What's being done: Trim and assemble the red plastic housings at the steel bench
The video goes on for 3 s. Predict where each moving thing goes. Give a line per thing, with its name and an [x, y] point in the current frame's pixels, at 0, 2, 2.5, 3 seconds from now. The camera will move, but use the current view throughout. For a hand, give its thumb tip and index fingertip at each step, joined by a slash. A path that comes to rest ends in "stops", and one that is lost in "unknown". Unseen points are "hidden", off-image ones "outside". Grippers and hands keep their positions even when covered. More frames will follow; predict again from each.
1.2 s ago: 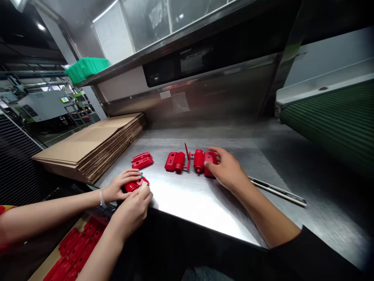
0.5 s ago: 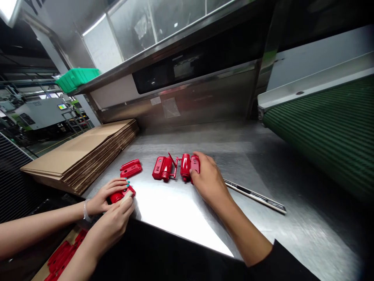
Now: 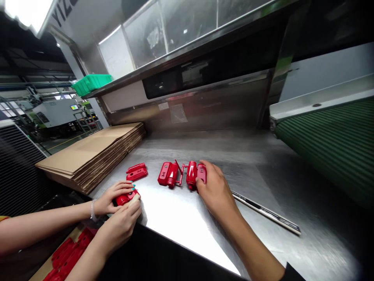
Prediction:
red plastic housing: [168, 174] [147, 190] [146, 219] [136, 217]
red plastic housing: [196, 175] [192, 226] [196, 229] [199, 232]
red plastic sprue: [181, 173] [161, 211] [164, 230] [153, 240]
left hand: [128, 204]/[133, 189] [105, 208]/[121, 186] [140, 202]/[144, 207] [119, 221]/[130, 206]
right hand: [202, 177]/[202, 161] [185, 232]/[192, 200] unknown

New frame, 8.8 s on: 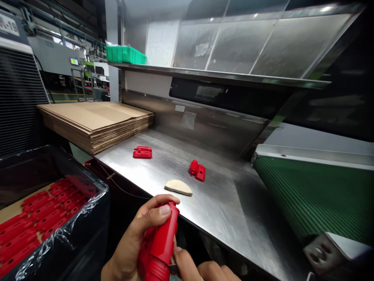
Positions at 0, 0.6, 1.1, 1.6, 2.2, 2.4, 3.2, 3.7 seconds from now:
red plastic housing: [159, 244] [164, 244] [162, 234] [149, 221] [147, 230] [152, 199] [171, 188] [173, 185]
beige half-round pad: [178, 187] [178, 187] [178, 187] [178, 187] [178, 187] [173, 182] [194, 181] [188, 177]
slim metal utility knife: hidden hidden hidden [200, 226] [230, 206] stops
left hand: [171, 205]/[177, 201] [173, 207]/[178, 202] [170, 199]/[177, 195] [157, 192]/[164, 189] [154, 206]/[149, 189] [163, 188]/[161, 171] [170, 194]/[175, 177] [173, 195]/[177, 173]

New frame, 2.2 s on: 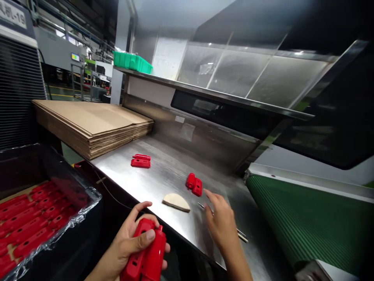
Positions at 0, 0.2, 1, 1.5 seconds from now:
red plastic housing: [146, 254] [152, 216] [168, 202] [171, 199]
beige half-round pad: [176, 202] [172, 197] [194, 198] [187, 192]
left hand: [155, 226]/[149, 204] [165, 206]/[162, 185] [167, 209]/[173, 190] [170, 210]/[176, 187]
right hand: [205, 203]/[201, 190] [173, 196]/[172, 188] [191, 197]/[188, 189] [187, 193]/[185, 187]

